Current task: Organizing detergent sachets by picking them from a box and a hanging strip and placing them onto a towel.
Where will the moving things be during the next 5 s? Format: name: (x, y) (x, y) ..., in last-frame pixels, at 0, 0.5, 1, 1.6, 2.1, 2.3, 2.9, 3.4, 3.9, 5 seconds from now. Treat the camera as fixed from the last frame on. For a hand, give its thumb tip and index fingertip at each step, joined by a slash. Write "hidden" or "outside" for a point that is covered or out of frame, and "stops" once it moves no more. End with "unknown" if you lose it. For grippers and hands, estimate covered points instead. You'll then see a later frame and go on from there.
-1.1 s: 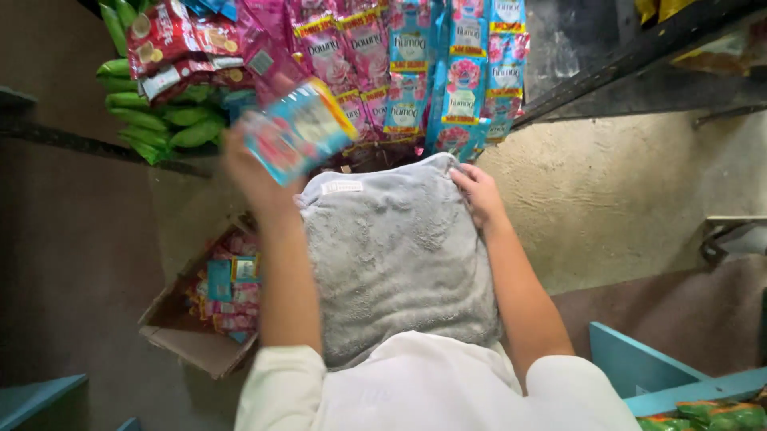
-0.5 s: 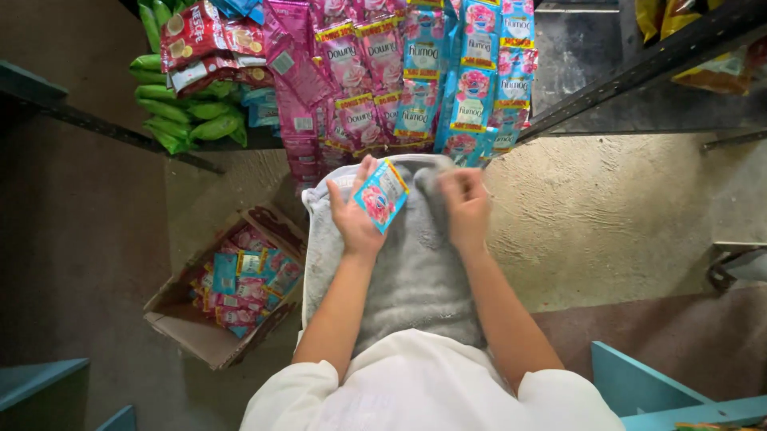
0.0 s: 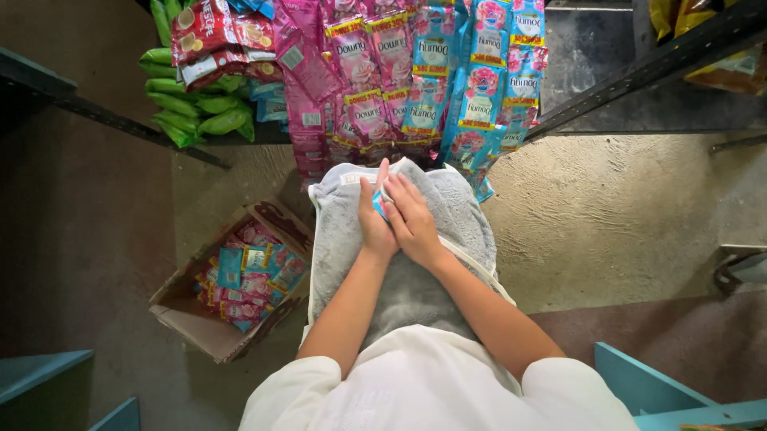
blue floral detergent sachet: (380, 202) (376, 198) (376, 199) (375, 200) (375, 199) (376, 199) (375, 202) hidden hidden (356, 216)
right hand: (383, 215)/(381, 200) (383, 222)/(375, 198) (380, 225)/(375, 197) (379, 224)/(374, 197) (380, 222)/(374, 197) (381, 220)/(375, 195) (383, 222)/(373, 203) (371, 235)/(368, 206) (356, 259)/(349, 229) (358, 234)/(353, 203)

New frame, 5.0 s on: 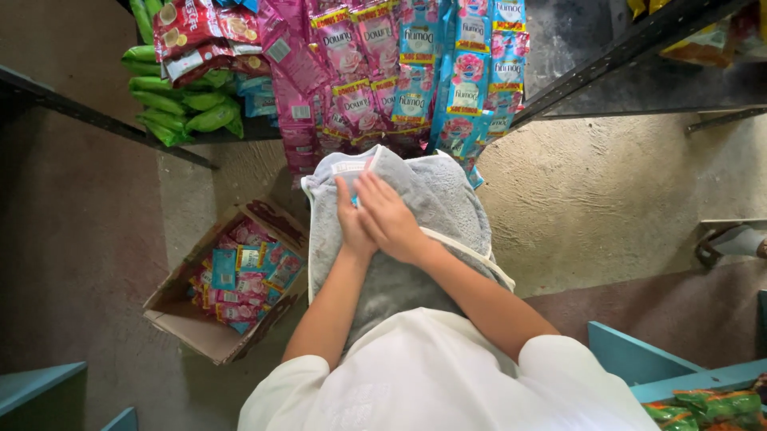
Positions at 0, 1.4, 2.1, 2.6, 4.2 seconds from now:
blue floral detergent sachet: (356, 200) (381, 193) (371, 201) (379, 203) (372, 197)
grey towel: (403, 237) (413, 234) (423, 235) (419, 235) (399, 240)
left hand: (336, 179)/(366, 162) (334, 176)/(372, 151) (340, 177)/(374, 161) (343, 177)/(379, 160) (320, 178)/(364, 154)
right hand: (360, 215)/(354, 184) (425, 171)/(428, 187) (379, 195)/(376, 188) (380, 190)/(378, 182) unknown

